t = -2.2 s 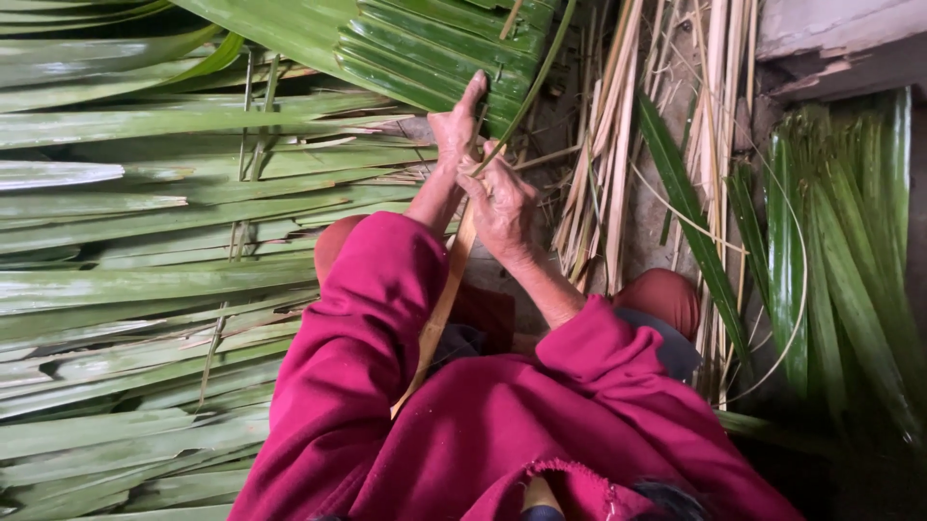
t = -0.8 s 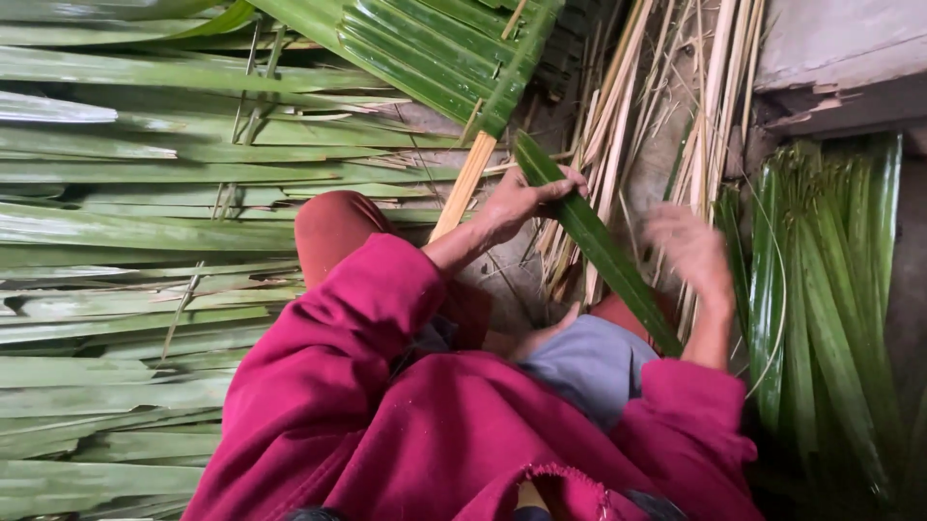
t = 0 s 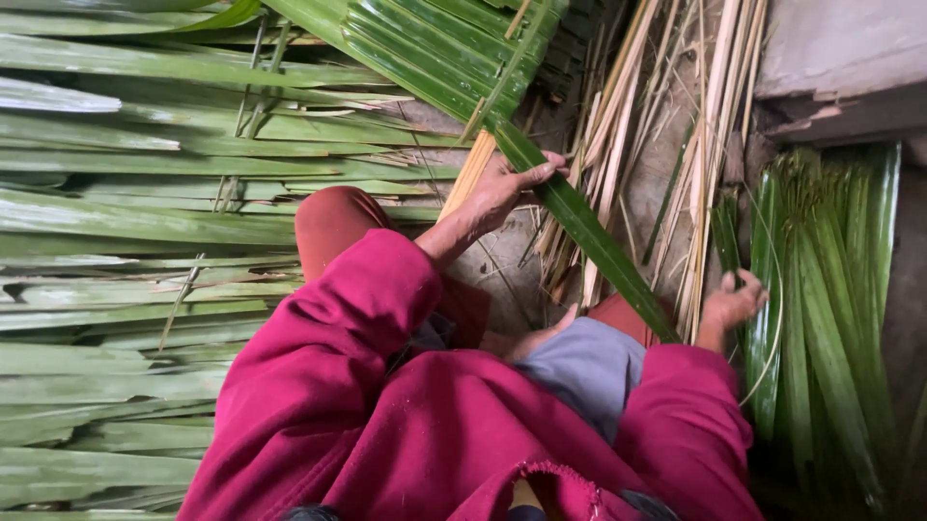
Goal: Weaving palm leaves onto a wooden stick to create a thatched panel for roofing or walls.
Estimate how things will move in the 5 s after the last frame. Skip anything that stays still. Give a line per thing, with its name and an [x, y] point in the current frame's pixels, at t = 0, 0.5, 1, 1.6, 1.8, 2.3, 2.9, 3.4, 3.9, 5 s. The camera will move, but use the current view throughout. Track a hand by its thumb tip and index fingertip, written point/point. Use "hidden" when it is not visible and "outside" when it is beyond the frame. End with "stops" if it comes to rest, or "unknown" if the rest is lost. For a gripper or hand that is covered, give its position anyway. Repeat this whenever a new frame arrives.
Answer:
long dark green palm leaf: [582, 229] [574, 233] [570, 235] [564, 231] [596, 231] [595, 237] [586, 250] [615, 251] [621, 243] [610, 219]
long dark green palm leaf: [727, 253] [706, 274] [666, 224] [644, 186] [632, 209] [636, 245] [654, 259] [688, 223] [688, 201] hidden
left hand: [548, 170]/[559, 161] [540, 161]/[546, 153] [530, 160]/[536, 155] [536, 168]/[540, 162] [573, 166]/[575, 152] [556, 162]/[563, 131] [565, 150]/[572, 154] [570, 169]/[573, 159] [570, 182]/[568, 132] [560, 158]/[550, 143]
right hand: [732, 277]/[734, 273] [696, 307]/[725, 301] [663, 239]/[687, 221] [643, 220]/[668, 188] [638, 220]/[650, 201] [658, 274]/[666, 256] [667, 286]/[676, 265] [713, 247]/[724, 224] [712, 219]/[728, 199] [873, 97]/[873, 89]

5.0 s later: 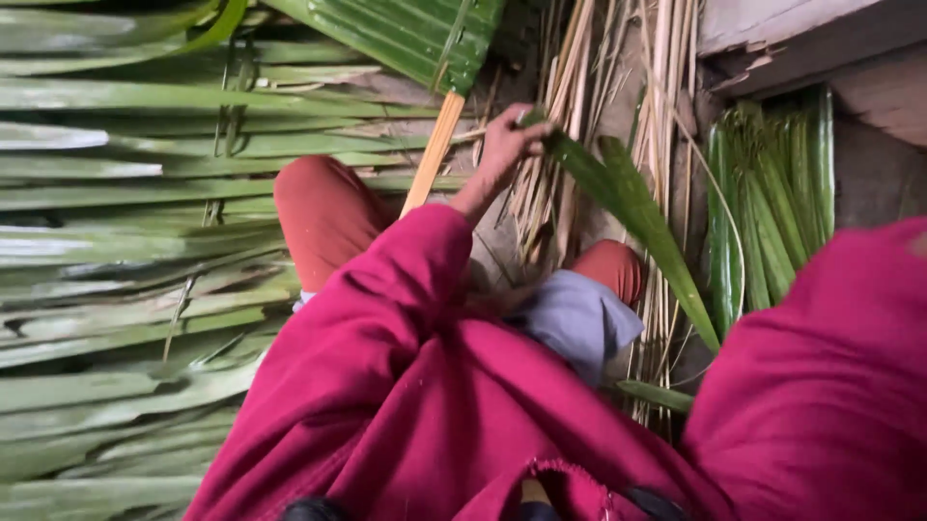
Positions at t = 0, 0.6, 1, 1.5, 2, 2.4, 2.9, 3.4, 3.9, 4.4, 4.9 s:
thatched palm panel on wooden stick: [413, 28] [413, 28] [413, 28] [413, 28] [413, 28] [413, 28] [413, 28] [413, 28] [429, 30] [453, 19] [460, 22]
long dark green palm leaf: [608, 191] [613, 182] [616, 182] [611, 180] [605, 177] [610, 177] [640, 176] [490, 154] [495, 140] [487, 123] [491, 124]
long dark green palm leaf: hidden [639, 154] [632, 163] [637, 156] [629, 160] [625, 163] [654, 162] [503, 141] [509, 128] [496, 106] [500, 102]
left hand: [554, 129]/[543, 113] [549, 78]/[551, 65] [556, 87]/[558, 77] [552, 76]/[554, 69] [538, 76]/[536, 87] [540, 73]/[534, 86] [537, 112]/[544, 114] [351, 88]/[350, 97] [455, 156]/[453, 169] [467, 134]/[472, 113] [466, 79]/[459, 87]
right hand: [873, 54]/[874, 46] [651, 177]/[659, 155] [632, 175]/[640, 151] [646, 163]/[652, 137] [637, 167]/[648, 140] [630, 169]/[632, 146] [680, 180]/[670, 145] [520, 152]/[509, 122] [528, 143]/[521, 109] [508, 123]/[502, 90] [507, 112]/[511, 79]

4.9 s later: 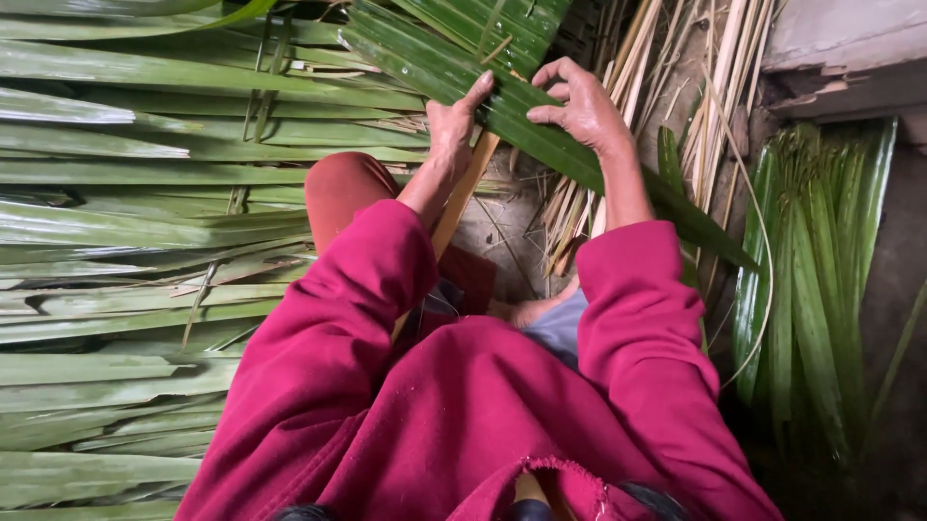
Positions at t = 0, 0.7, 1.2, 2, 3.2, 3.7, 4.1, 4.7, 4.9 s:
long dark green palm leaf: [514, 127] [500, 116] [501, 115] [499, 116] [497, 114] [494, 111] [473, 105] [452, 81] [445, 44]
long dark green palm leaf: [524, 106] [510, 97] [510, 96] [510, 98] [503, 96] [500, 97] [483, 91] [462, 72] [453, 29]
left hand: [491, 81]/[484, 89] [490, 80]/[478, 94] [487, 80]/[487, 88] [487, 81]/[485, 83] [489, 80]/[490, 90] [496, 84]/[487, 94] [487, 86]/[470, 122] [467, 73]/[451, 61] [487, 80]/[481, 62]
right hand: [531, 115]/[537, 82] [532, 129]/[541, 100] [519, 131]/[539, 104] [515, 118]/[534, 138] [513, 95]/[534, 131] [517, 98]/[520, 100] [505, 95]/[511, 99] [505, 104]/[501, 99] [501, 107]/[500, 96]

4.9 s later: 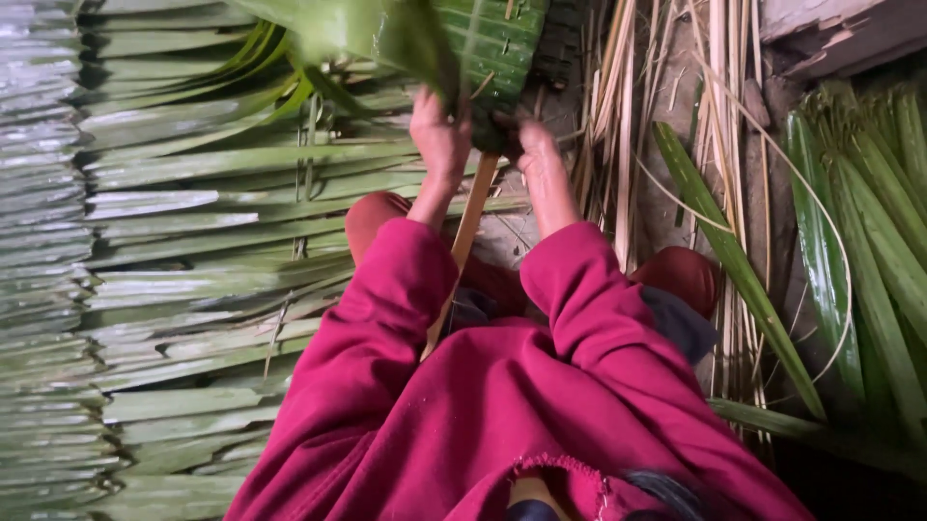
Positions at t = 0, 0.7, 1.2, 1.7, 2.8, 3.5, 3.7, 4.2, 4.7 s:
thatched palm panel on wooden stick: [485, 41] [485, 41] [485, 41] [485, 41] [485, 41] [485, 41] [485, 41] [485, 41] [455, 35]
long dark green palm leaf: [427, 72] [425, 115] [432, 132] [430, 137] [427, 137] [432, 106] [431, 102] [430, 101] [426, 95]
long dark green palm leaf: [432, 58] [440, 100] [441, 117] [444, 120] [442, 121] [446, 93] [445, 89] [441, 88] [436, 81]
left hand: [464, 96]/[454, 82] [419, 86]/[425, 100] [421, 96]/[426, 122] [414, 113]/[432, 124] [413, 114]/[433, 128] [414, 82]/[435, 97] [414, 75]/[434, 92] [411, 73]/[429, 88] [415, 65]/[428, 87]
right hand: [497, 117]/[496, 107] [501, 115]/[498, 112] [518, 114]/[524, 109] [514, 111]/[525, 101] [536, 117]/[552, 93] [522, 113]/[504, 110] [521, 108]/[501, 109] [521, 88]/[525, 95] [506, 74]/[531, 83]

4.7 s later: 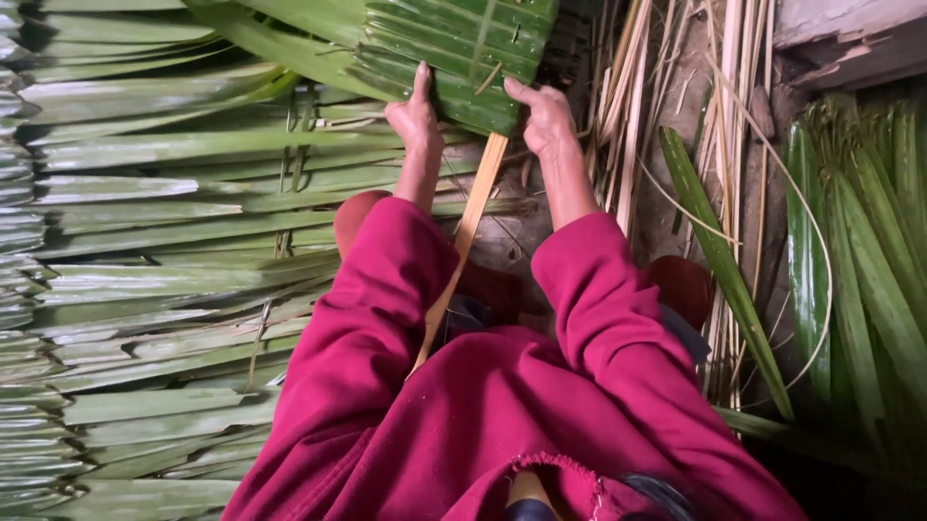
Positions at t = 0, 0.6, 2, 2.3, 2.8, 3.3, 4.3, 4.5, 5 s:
thin green stitching strip: [484, 32] [484, 32] outside [586, 87] [549, 128] [511, 165] [468, 133] [460, 122] [465, 103]
left hand: [423, 68]/[435, 91] [427, 65]/[428, 104] [490, 77]/[483, 81] [489, 83]/[483, 86] [487, 78]/[490, 100] [486, 82]/[489, 93] [483, 74]/[486, 96] [484, 81]/[486, 91] [484, 78]/[484, 72]
right hand: [512, 82]/[535, 92] [507, 88]/[514, 87] outside [561, 22]/[548, 27] [533, 61]/[529, 55] [521, 75]/[524, 74] [543, 114]/[546, 70] [554, 78]/[543, 66] [545, 164]/[542, 143]

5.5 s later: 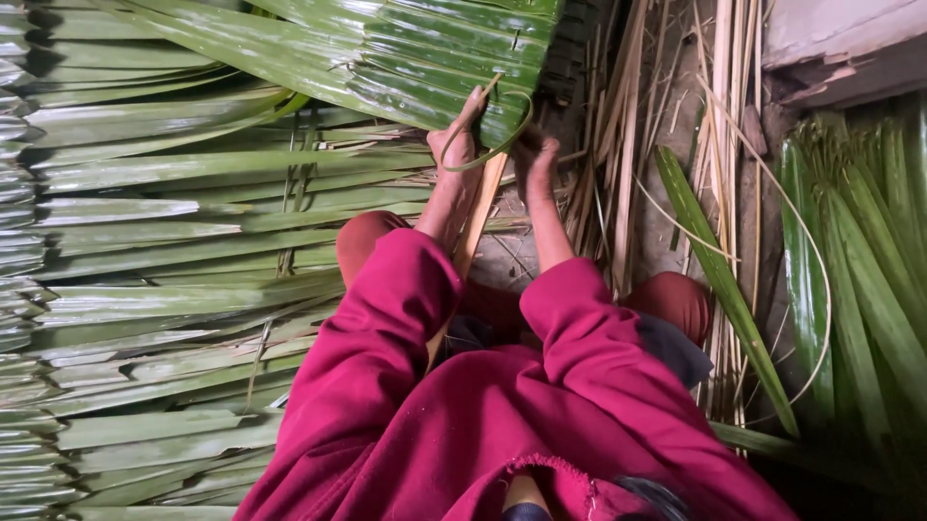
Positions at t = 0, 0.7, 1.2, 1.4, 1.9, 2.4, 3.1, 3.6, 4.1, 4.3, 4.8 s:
thin green stitching strip: [485, 156] [486, 155] [491, 160] [491, 159] [495, 156] [487, 140] [486, 96] [536, 94] [517, 71] [499, 78] [497, 76]
left hand: [476, 96]/[479, 101] [479, 98]/[486, 110] [481, 101]/[486, 115] [481, 100]/[486, 114] [477, 101]/[484, 123] [472, 106]/[476, 125] [470, 107]/[470, 123] [473, 106]/[473, 121] stops
right hand: [540, 132]/[520, 128] [524, 139]/[507, 135] [519, 141]/[508, 121] [504, 142]/[513, 115] [503, 136]/[517, 107] [495, 115]/[494, 118] [460, 184]/[466, 188] [593, 43]/[581, 29] [509, 41]/[518, 38] [505, 47]/[508, 49] [505, 54]/[502, 47]

